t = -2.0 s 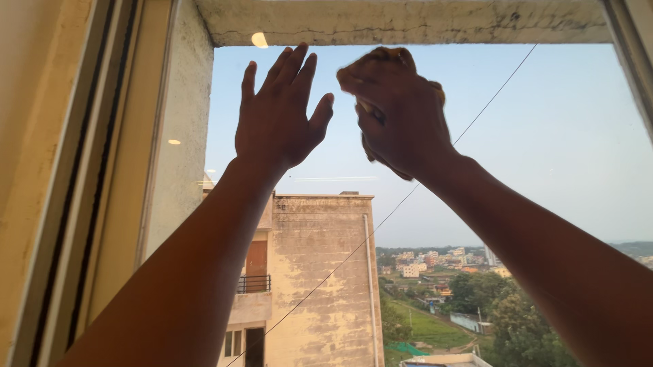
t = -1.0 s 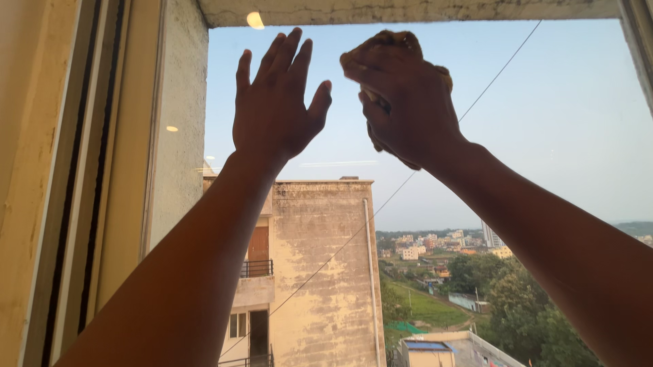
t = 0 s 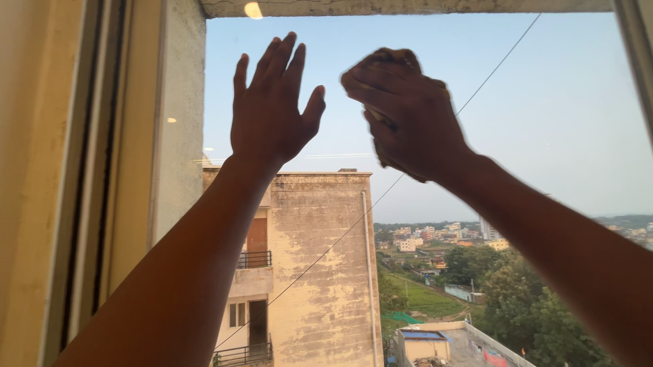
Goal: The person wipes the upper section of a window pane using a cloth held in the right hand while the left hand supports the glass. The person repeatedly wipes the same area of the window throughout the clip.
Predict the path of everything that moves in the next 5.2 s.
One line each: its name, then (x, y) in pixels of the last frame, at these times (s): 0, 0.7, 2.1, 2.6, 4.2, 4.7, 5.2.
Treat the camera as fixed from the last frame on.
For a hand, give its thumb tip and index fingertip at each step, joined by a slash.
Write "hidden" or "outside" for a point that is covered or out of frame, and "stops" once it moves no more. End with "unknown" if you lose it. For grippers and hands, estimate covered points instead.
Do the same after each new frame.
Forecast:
crumpled yellow-brown cloth: (398, 108) (410, 80) (434, 111) (415, 92) (429, 126) stops
left hand: (317, 90)/(297, 46) (315, 99)/(294, 54) (313, 103)/(294, 59) (311, 105)/(292, 61) unknown
right hand: (366, 109)/(345, 87) (378, 81)/(368, 56) (401, 113)/(381, 93) (385, 91)/(372, 66) (403, 123)/(386, 94) stops

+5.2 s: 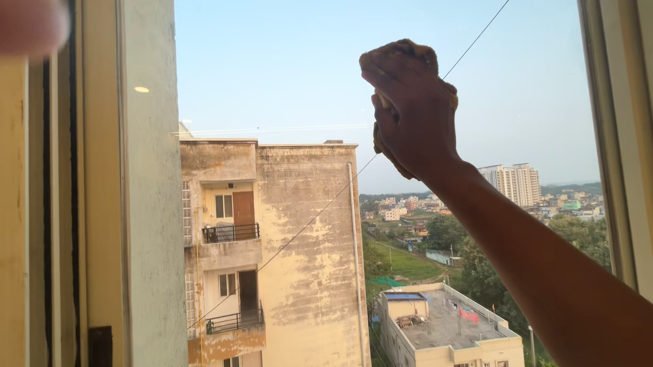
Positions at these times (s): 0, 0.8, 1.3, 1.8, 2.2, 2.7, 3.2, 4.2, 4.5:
crumpled yellow-brown cloth: (408, 102) (449, 63) (411, 64) (468, 73) (398, 73) (457, 78) (440, 71) (465, 77) (382, 92)
left hand: (206, 79)/outside (330, 99)/(312, 50) (328, 96)/(314, 50) (327, 96)/(312, 50) (327, 97)/(312, 51) (329, 100)/(314, 53) (340, 100)/(325, 55) stops
right hand: (377, 94)/(361, 65) (422, 58)/(414, 32) (384, 59)/(376, 28) (442, 64)/(435, 42) (370, 69)/(360, 44) (433, 72)/(419, 60) (414, 63)/(414, 34) (443, 60)/(439, 35) (350, 93)/(337, 66)

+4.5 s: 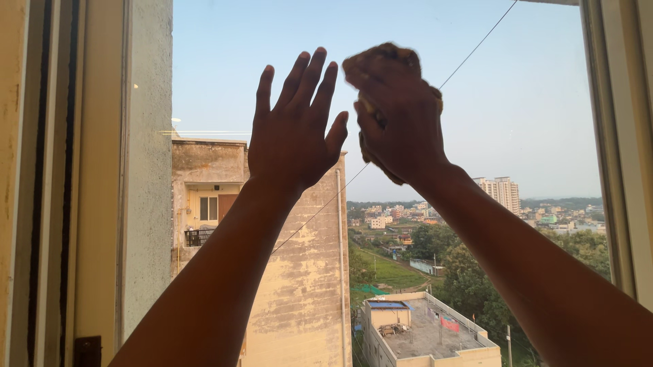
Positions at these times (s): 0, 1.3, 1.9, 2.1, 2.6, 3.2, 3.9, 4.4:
crumpled yellow-brown cloth: (394, 106) (395, 118) (470, 103) (440, 105) (366, 113) (343, 113) (381, 93) (375, 88)
left hand: (343, 114)/(330, 65) (325, 114)/(314, 65) (303, 111)/(291, 63) (312, 111)/(298, 64) (353, 139)/(323, 52) (353, 136)/(336, 69) (400, 110)/(409, 77) (389, 103)/(404, 52)
right hand: (359, 106)/(348, 76) (359, 122)/(340, 96) (440, 85)/(447, 53) (405, 95)/(416, 57) (345, 87)/(333, 41) (404, 76)/(401, 37) (404, 70)/(422, 26) (436, 63)/(450, 21)

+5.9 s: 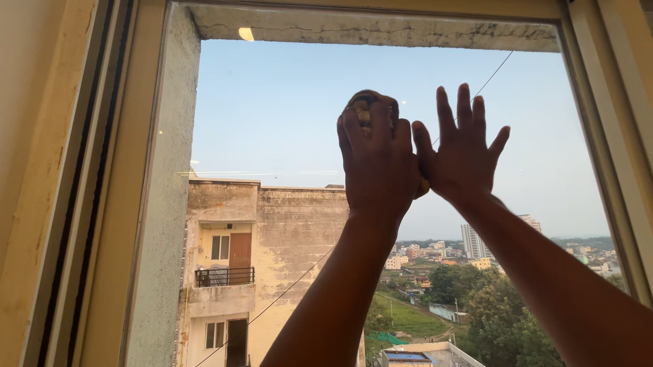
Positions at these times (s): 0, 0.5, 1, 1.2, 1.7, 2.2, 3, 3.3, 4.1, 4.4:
crumpled yellow-brown cloth: (377, 141) (379, 150) (340, 140) (310, 136) (236, 137) (291, 151) (373, 170) (316, 147) (241, 128) (300, 134)
left hand: (406, 153)/(394, 130) (390, 161)/(395, 142) (347, 151)/(358, 123) (318, 145)/(326, 121) (249, 144)/(246, 117) (308, 158)/(294, 123) (374, 186)/(392, 163) (322, 157)/(334, 137) (248, 129)/(254, 103) (312, 135)/(315, 117)

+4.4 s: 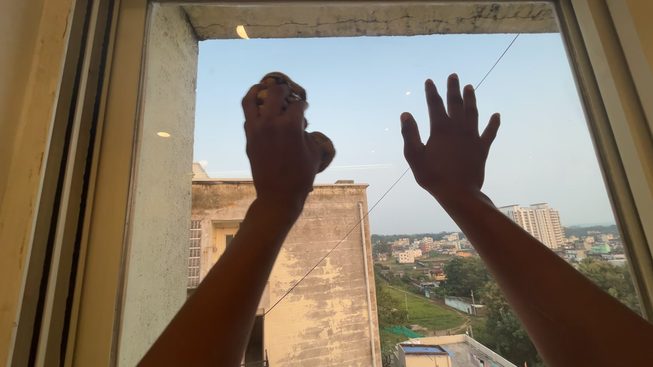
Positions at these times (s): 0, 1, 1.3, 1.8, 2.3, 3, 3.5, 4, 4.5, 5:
crumpled yellow-brown cloth: (289, 127) (272, 122) (188, 125) (258, 140) (367, 156) (286, 120) (199, 128) (315, 137) (363, 156) (216, 137)
left hand: (301, 129)/(303, 109) (283, 127)/(289, 112) (203, 125)/(201, 108) (277, 132)/(271, 120) (388, 161)/(380, 132) (301, 123)/(300, 104) (206, 125)/(206, 112) (334, 133)/(320, 107) (376, 167)/(380, 135) (229, 138)/(235, 118)

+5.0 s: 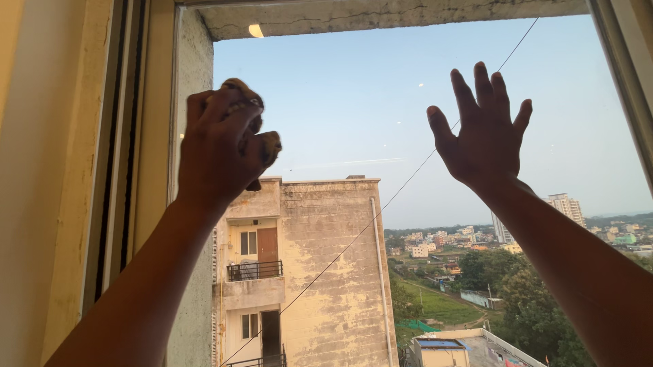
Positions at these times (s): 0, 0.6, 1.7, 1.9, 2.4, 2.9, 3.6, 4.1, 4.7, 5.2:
crumpled yellow-brown cloth: (239, 133) (222, 180) (374, 222) (356, 215) (223, 176) (355, 186) (269, 185) (297, 194) (251, 192) (342, 222)
left hand: (251, 134)/(256, 113) (235, 179)/(237, 158) (390, 230)/(384, 202) (370, 215)/(369, 194) (240, 170)/(236, 155) (366, 199)/(365, 181) (288, 184)/(281, 157) (322, 204)/(314, 167) (268, 193)/(266, 176) (354, 231)/(361, 204)
right hand: (432, 112)/(460, 73) (406, 151)/(426, 103) (400, 186)/(416, 143) (400, 187)/(417, 145) (399, 186)/(414, 143) (402, 185)/(418, 144) (410, 183)/(423, 144) (413, 183)/(425, 144) (414, 180)/(426, 142) (418, 183)/(431, 144)

